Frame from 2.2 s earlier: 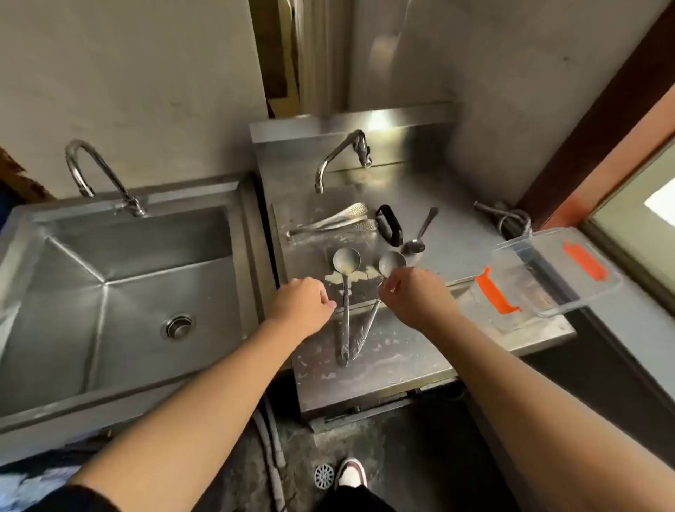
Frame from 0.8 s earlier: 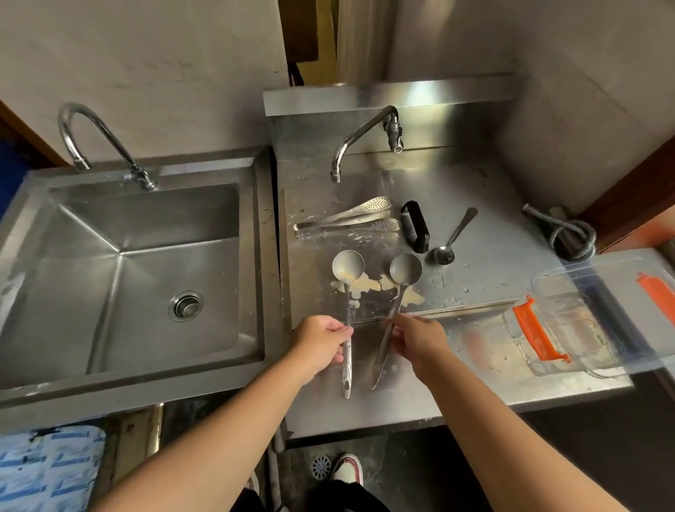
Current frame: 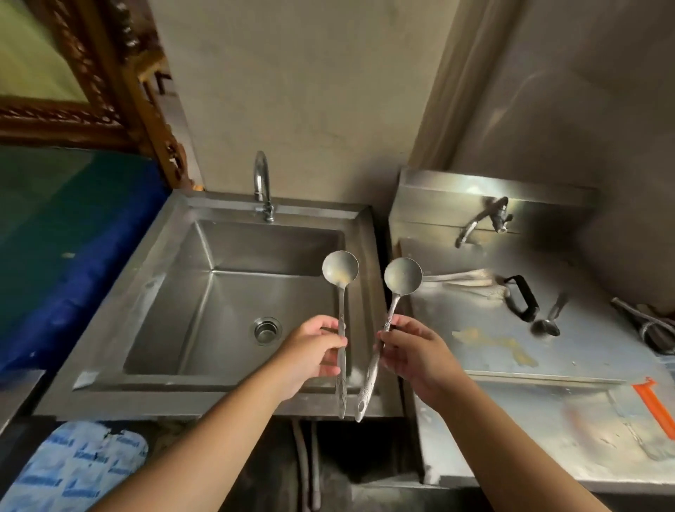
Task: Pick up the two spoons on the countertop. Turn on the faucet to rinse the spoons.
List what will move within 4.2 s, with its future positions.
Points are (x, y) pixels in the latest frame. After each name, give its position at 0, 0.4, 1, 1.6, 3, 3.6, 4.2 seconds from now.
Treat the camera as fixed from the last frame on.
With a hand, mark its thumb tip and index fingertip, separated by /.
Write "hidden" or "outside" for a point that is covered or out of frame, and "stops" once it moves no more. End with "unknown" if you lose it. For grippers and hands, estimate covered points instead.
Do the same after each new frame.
long-handled steel ladle: (341, 269) (196, 247) (195, 239) (248, 217) (260, 219) stops
long-handled steel ladle: (403, 277) (279, 258) (265, 233) (277, 222) (283, 221) stops
left hand: (347, 343)/(347, 331) (222, 317)/(222, 312) (239, 281)/(235, 279) (270, 257)/(274, 250) (256, 216)/(254, 213) (254, 211)/(251, 211) (254, 210)/(258, 201)
right hand: (379, 340)/(382, 327) (252, 306)/(251, 309) (257, 270)/(253, 276) (281, 247)/(276, 254) (270, 239)/(278, 240) stops

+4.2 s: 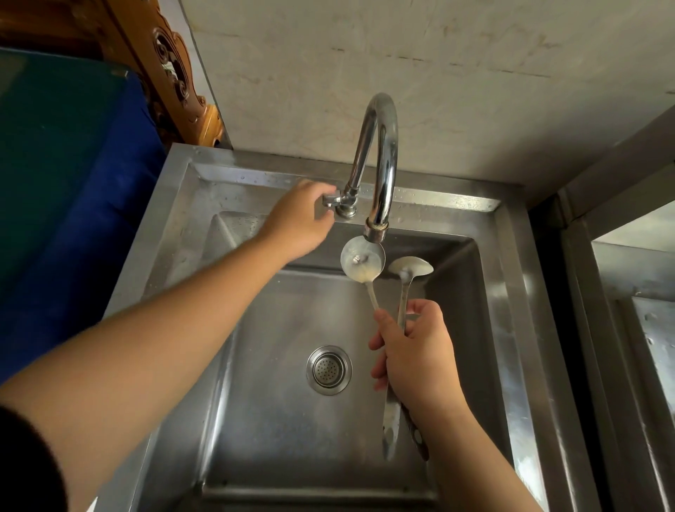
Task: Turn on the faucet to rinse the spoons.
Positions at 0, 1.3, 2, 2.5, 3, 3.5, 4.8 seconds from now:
long-handled steel ladle: (363, 260) (363, 270) (362, 267) (354, 260) (358, 273) stops
long-handled steel ladle: (410, 267) (403, 277) (403, 270) (394, 269) (396, 281) stops
left hand: (329, 213)/(333, 189) (350, 279)/(357, 249) (352, 247)/(348, 253) (363, 276)/(349, 241) (357, 251)/(347, 257) (363, 284)/(354, 247) (376, 275)/(348, 264)
right hand: (380, 307)/(396, 304) (376, 310)/(386, 310) (375, 308)/(387, 304) (367, 301)/(377, 302) (369, 313)/(370, 327) (373, 307)/(367, 334) (373, 314)/(374, 325)

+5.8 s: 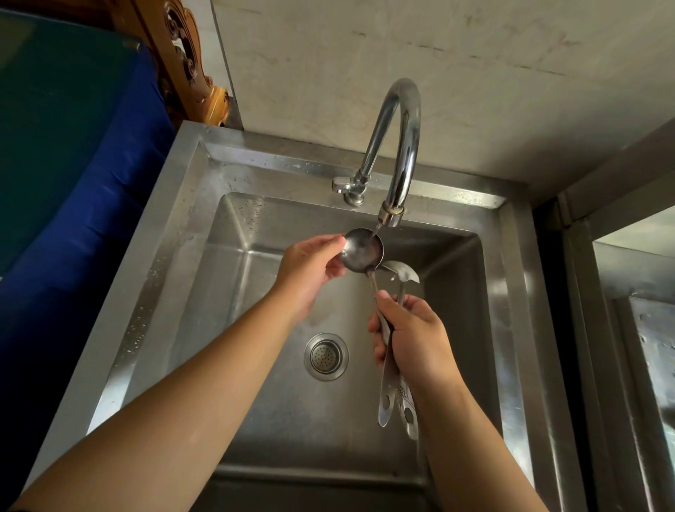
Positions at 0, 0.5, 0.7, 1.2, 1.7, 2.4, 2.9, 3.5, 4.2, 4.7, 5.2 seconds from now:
long-handled steel ladle: (362, 251) (363, 256) (373, 254) (368, 247) (365, 247) (362, 247) (366, 239) (361, 244) (373, 249) (364, 236) (375, 240)
long-handled steel ladle: (401, 272) (403, 281) (414, 275) (413, 255) (413, 245) (418, 261) (430, 252) (429, 259) (431, 274) (416, 256) (411, 260)
left hand: (344, 244)/(347, 244) (345, 246)/(346, 247) (367, 263)/(359, 244) (351, 245)/(359, 234) (355, 252)/(351, 238) (350, 252)/(373, 246) (368, 236)/(376, 229) (384, 275)/(387, 255) (368, 231)/(382, 251) (378, 266)/(367, 216) (406, 263)/(388, 232)
right hand: (381, 292)/(377, 308) (381, 298)/(379, 306) (386, 296)/(385, 304) (380, 291)/(385, 289) (378, 290)/(386, 286) (374, 295)/(388, 313) (373, 279)/(403, 297) (371, 296)/(391, 296) (374, 325)/(404, 329) (371, 304)/(395, 311) (366, 312)/(390, 315)

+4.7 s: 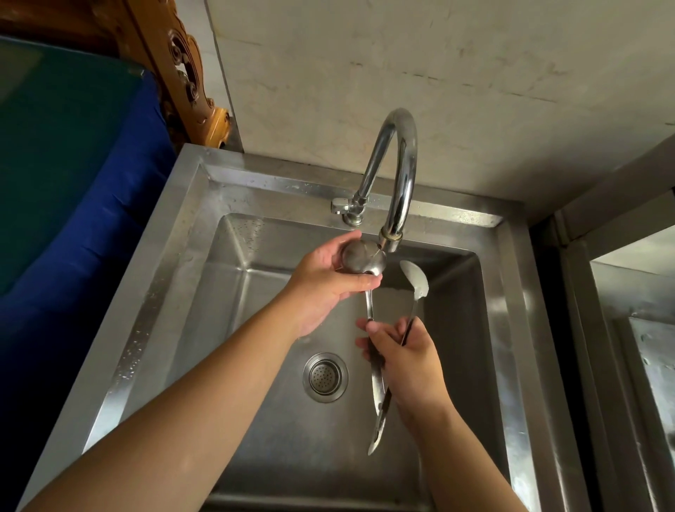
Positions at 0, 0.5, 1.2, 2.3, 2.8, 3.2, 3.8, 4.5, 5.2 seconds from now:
long-handled steel ladle: (363, 259) (373, 262) (364, 261) (347, 293) (356, 308) (352, 331) (356, 322) (357, 351) (356, 368)
long-handled steel ladle: (415, 279) (410, 282) (405, 281) (380, 261) (401, 245) (367, 256) (363, 257) (363, 263) (367, 282)
left hand: (377, 289)/(365, 238) (405, 286)/(386, 254) (386, 278)/(375, 252) (346, 285)/(353, 273) (361, 321)/(357, 292) (364, 292)/(348, 269) (376, 287)/(353, 236) (389, 279)/(376, 263) (392, 271)/(382, 267)
right hand: (370, 327)/(395, 334) (365, 335)/(390, 338) (361, 334)/(388, 334) (365, 308)/(370, 328) (387, 279)/(383, 306) (368, 294)/(355, 311) (366, 299)/(350, 304) (371, 316)/(373, 336) (369, 330)/(372, 350)

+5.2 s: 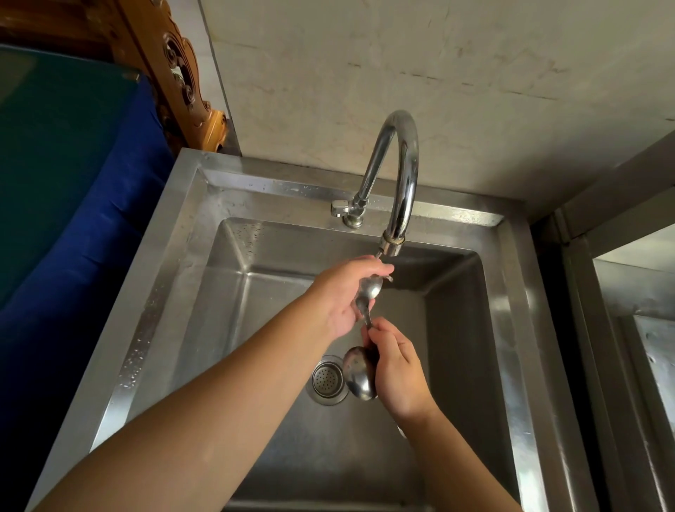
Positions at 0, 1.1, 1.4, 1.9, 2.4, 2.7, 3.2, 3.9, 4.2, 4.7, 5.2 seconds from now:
long-handled steel ladle: (360, 373) (350, 379) (358, 376) (356, 351) (359, 351) (359, 355) (354, 363) (360, 360) (353, 367) (368, 349) (356, 360)
long-handled steel ladle: (369, 285) (369, 287) (370, 281) (370, 264) (371, 268) (370, 273) (375, 278) (366, 278) (366, 283) (372, 274) (366, 277)
left hand: (394, 274)/(384, 270) (399, 272)/(388, 270) (354, 244)/(386, 266) (385, 266)/(371, 254) (352, 277)/(369, 267) (351, 286)/(368, 260) (394, 282)/(373, 271) (367, 296)/(370, 263) (385, 282)/(364, 274) (358, 291)/(371, 257) (381, 268)/(370, 267)
right hand: (372, 334)/(376, 354) (363, 336)/(361, 358) (367, 335)/(366, 357) (369, 315)/(365, 331) (369, 317)/(375, 329) (373, 326)/(378, 334) (373, 332)/(378, 343) (371, 333)/(375, 342) (367, 337)/(368, 345) (374, 325)/(374, 336) (367, 333)/(369, 342)

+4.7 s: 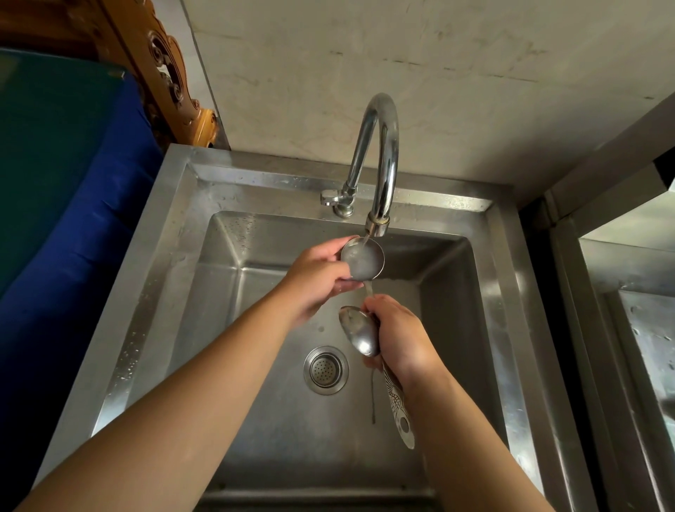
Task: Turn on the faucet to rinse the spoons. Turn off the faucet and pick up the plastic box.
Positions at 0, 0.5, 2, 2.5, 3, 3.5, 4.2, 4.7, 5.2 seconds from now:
long-handled steel ladle: (359, 330) (348, 341) (350, 335) (348, 341) (360, 334) (361, 351) (385, 359) (404, 338) (364, 305)
long-handled steel ladle: (362, 259) (356, 261) (353, 254) (353, 257) (366, 251) (360, 267) (391, 264) (422, 270) (424, 286)
left hand: (349, 276)/(361, 243) (370, 253)/(359, 252) (357, 273)/(358, 234) (360, 260)/(361, 242) (338, 248)/(359, 249) (323, 238)/(331, 225) (338, 254)/(338, 212) (382, 366)/(403, 415) (322, 373)/(346, 376)
right hand: (364, 308)/(364, 317) (357, 315)/(359, 323) (356, 302)/(356, 312) (356, 305)/(342, 312) (371, 300)/(358, 307) (362, 315)/(345, 322) (391, 317)/(380, 328) (408, 322)/(391, 326) (431, 348)/(415, 349)

